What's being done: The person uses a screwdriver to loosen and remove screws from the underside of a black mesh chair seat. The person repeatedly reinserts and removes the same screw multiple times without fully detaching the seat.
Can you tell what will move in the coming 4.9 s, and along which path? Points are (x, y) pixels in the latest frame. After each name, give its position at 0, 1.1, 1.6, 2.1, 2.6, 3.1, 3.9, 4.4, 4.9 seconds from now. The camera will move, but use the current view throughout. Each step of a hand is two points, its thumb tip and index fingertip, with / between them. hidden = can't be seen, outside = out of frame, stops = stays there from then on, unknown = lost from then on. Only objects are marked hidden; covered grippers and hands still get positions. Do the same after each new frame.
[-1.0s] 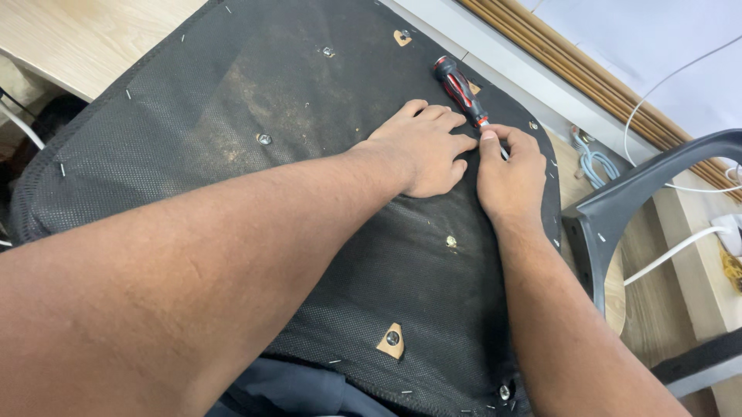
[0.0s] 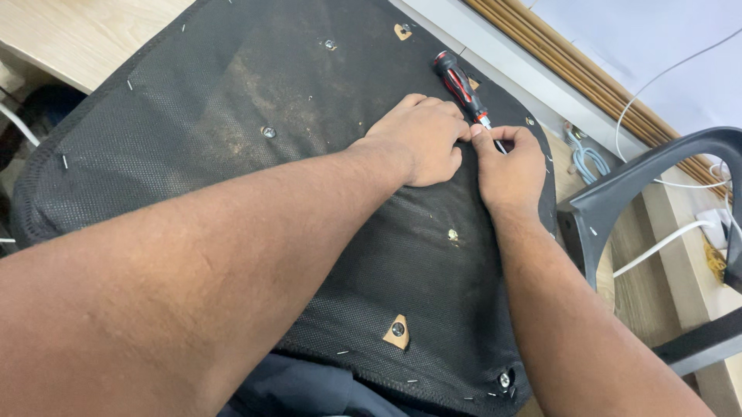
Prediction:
red and black screwdriver: (468, 97) (468, 97) (468, 97) (468, 97) (468, 97) (468, 97) (468, 97) (468, 97) (480, 110)
right hand: (478, 135)/(493, 144) (481, 138)/(493, 137) (483, 134)/(493, 131) (480, 136)/(500, 136) (481, 132)/(498, 143) (483, 142)/(493, 138) (486, 143)/(494, 138) (483, 153)/(482, 137) (485, 154)/(483, 162)

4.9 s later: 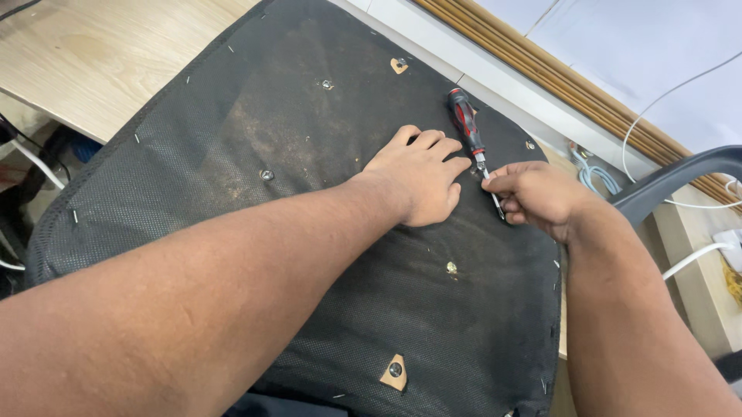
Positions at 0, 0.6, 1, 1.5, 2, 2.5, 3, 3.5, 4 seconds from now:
red and black screwdriver: (475, 144) (575, 122) (579, 129) (578, 120) (566, 110) (561, 101) (565, 104) (564, 103) (555, 92)
right hand: (484, 182)/(482, 191) (524, 137)/(515, 142) (516, 144)/(518, 142) (510, 145)/(513, 140) (504, 139)/(504, 129) (501, 140)/(497, 130) (499, 141)/(498, 134) (496, 138)/(500, 138) (492, 138)/(492, 135)

